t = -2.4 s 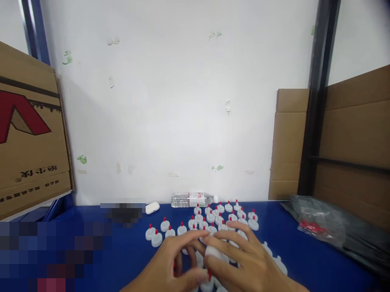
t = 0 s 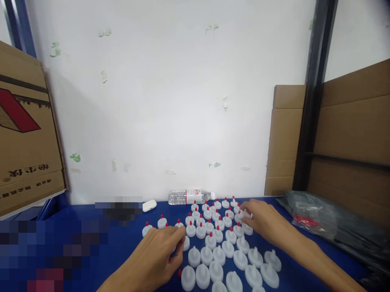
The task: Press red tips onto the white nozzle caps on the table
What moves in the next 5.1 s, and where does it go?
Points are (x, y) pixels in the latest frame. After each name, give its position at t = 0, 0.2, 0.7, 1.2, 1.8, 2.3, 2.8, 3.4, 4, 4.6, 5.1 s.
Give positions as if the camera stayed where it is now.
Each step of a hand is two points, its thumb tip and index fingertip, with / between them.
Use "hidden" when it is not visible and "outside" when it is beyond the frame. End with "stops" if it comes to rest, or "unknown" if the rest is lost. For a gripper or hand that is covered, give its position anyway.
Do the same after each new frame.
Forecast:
white nozzle cap: (245, 215) (238, 213) (212, 249) (213, 252) (205, 269) (212, 262) (247, 214) (250, 238) hidden hidden (250, 238)
white nozzle cap: (243, 245) (243, 245) (243, 245) (243, 245) (243, 245) (243, 245) (243, 245) (243, 245) (223, 224) (217, 251) (209, 271)
small red tip: hidden hidden hidden hidden hidden (211, 282) hidden hidden hidden hidden (250, 232)
small red tip: hidden hidden hidden hidden hidden hidden hidden hidden (198, 236) (207, 260) (211, 284)
left hand: (178, 244)/(181, 251) (179, 240)/(184, 247) (195, 253)/(202, 250) (198, 260)/(208, 261) outside/(216, 256) (211, 288)/(209, 261) outside/(180, 290) outside/(183, 289) (195, 237)/(200, 239) (208, 262)/(211, 266) outside/(212, 248)
right hand: (245, 217)/(241, 212) (238, 213)/(234, 209) (213, 248)/(201, 237) (211, 253)/(201, 243) (212, 274)/(200, 262) (212, 273)/(203, 265) (234, 214)/(236, 214) (251, 234)/(243, 232) (227, 224)/(227, 225) (213, 255)/(213, 255) (209, 279)/(200, 262)

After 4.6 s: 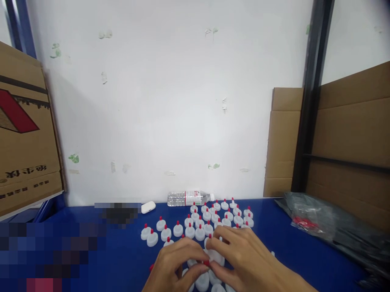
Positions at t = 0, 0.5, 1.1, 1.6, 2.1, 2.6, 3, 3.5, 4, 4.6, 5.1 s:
white nozzle cap: (216, 254) (207, 274) (207, 257) (237, 214) (239, 242) (238, 245) hidden hidden hidden (237, 245) (237, 245)
white nozzle cap: (227, 250) (227, 250) (227, 250) (227, 250) (227, 250) (227, 250) (227, 248) (212, 241) (211, 254) (203, 271) (197, 281)
small red tip: (206, 263) (209, 288) (212, 273) (228, 248) (237, 234) hidden hidden hidden hidden (238, 239) (238, 239)
small red tip: hidden hidden hidden hidden hidden hidden hidden (189, 244) (204, 261) (207, 289) hidden
left hand: (206, 265)/(210, 268) outside/(211, 251) (201, 259)/(201, 249) (171, 263)/(178, 267) (171, 274)/(180, 275) (172, 271)/(179, 274) (175, 260)/(181, 262) (188, 245)/(192, 246) (201, 265)/(203, 269) outside/(207, 265) outside
right hand: (212, 258)/(211, 258) (208, 282)/(199, 265) (215, 263)/(205, 253) (231, 211)/(231, 212) (240, 238)/(239, 241) (232, 235)/(230, 238) (228, 241)/(228, 242) (214, 246)/(212, 243) (210, 257)/(205, 259) (215, 287)/(206, 281) outside/(199, 286)

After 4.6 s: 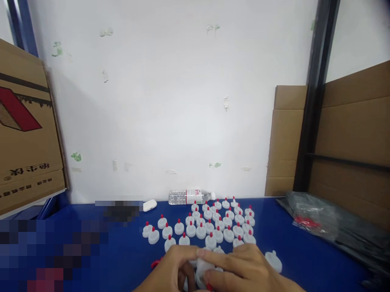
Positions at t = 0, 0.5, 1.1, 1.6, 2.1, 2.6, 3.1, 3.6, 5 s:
white nozzle cap: (205, 269) (198, 278) (225, 222) (226, 246) hidden hidden hidden hidden (225, 247)
white nozzle cap: (219, 257) (219, 257) (219, 257) (219, 257) (219, 256) (215, 240) (213, 249) (212, 253) hidden
small red tip: (209, 286) hidden hidden (225, 237) hidden hidden hidden hidden (226, 238)
left hand: outside/(208, 263) outside (173, 244)/(174, 252) (170, 261)/(170, 265) (169, 259)/(171, 263) (189, 244)/(198, 242) (200, 261)/(214, 258) (201, 262)/(211, 260) unknown
right hand: (217, 285)/(208, 278) outside/(200, 284) (223, 223)/(221, 222) (228, 240)/(229, 242) (222, 252)/(221, 249) (216, 242)/(215, 239) (214, 255)/(211, 251) (211, 260)/(212, 258) unknown

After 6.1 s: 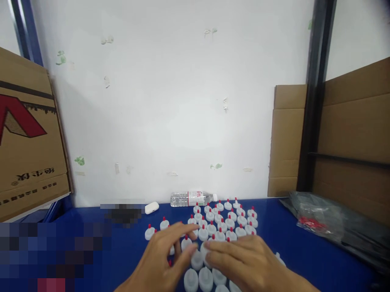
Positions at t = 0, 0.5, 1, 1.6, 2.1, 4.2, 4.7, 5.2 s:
white nozzle cap: (208, 254) (223, 252) (224, 258) hidden hidden (224, 260) (224, 260) hidden
white nozzle cap: (209, 259) (209, 259) (209, 259) (210, 259) (220, 256) (204, 276) (204, 273) (205, 271)
small red tip: hidden hidden hidden hidden (190, 239) hidden hidden (208, 283)
left hand: (193, 251)/(195, 233) (172, 263)/(171, 265) (172, 268)/(173, 265) (187, 246)/(184, 251) (195, 239)/(198, 242) outside/(212, 285) unknown
right hand: (219, 264)/(208, 260) (222, 246)/(216, 247) (223, 254)/(223, 260) (214, 266)/(209, 267) (216, 269)/(212, 255) unknown

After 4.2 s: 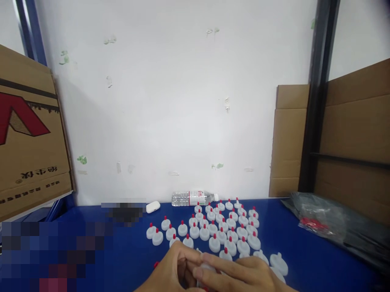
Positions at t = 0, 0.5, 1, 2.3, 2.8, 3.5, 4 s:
white nozzle cap: (206, 273) (206, 271) (207, 268) (213, 257) stops
white nozzle cap: (198, 258) (198, 258) (198, 258) (198, 258) (198, 258) (197, 261) (205, 241)
small red tip: hidden hidden (210, 280) hidden hidden hidden (213, 249)

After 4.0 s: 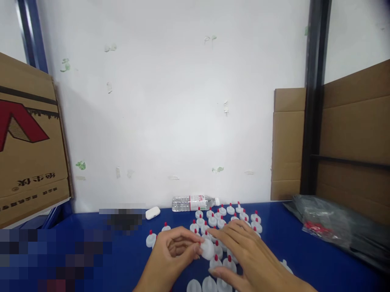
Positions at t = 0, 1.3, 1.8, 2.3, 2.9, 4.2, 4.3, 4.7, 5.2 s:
white nozzle cap: (207, 249) (205, 240) (196, 257) (196, 257) (196, 257) hidden hidden hidden hidden
white nozzle cap: (209, 286) (209, 286) (209, 289) (212, 283) (208, 268) (216, 266) (215, 263) (219, 268) (218, 269)
small red tip: hidden (195, 239) (199, 252) (199, 252) (199, 252) hidden hidden hidden hidden
left hand: (205, 245)/(203, 244) (191, 240)/(198, 247) (183, 242)/(186, 249) (166, 273)/(173, 278) (185, 266)/(191, 269) (200, 258)/(209, 260) (202, 261)/(208, 260) (207, 273)/(209, 278) (205, 269)/(212, 278)
right hand: (214, 270)/(209, 233) (218, 250)/(210, 227) outside outside/(208, 288) (211, 281)/(202, 270) (220, 274)/(220, 281) (221, 273)/(220, 278) (225, 275)/(226, 289) (226, 277)/(227, 291)

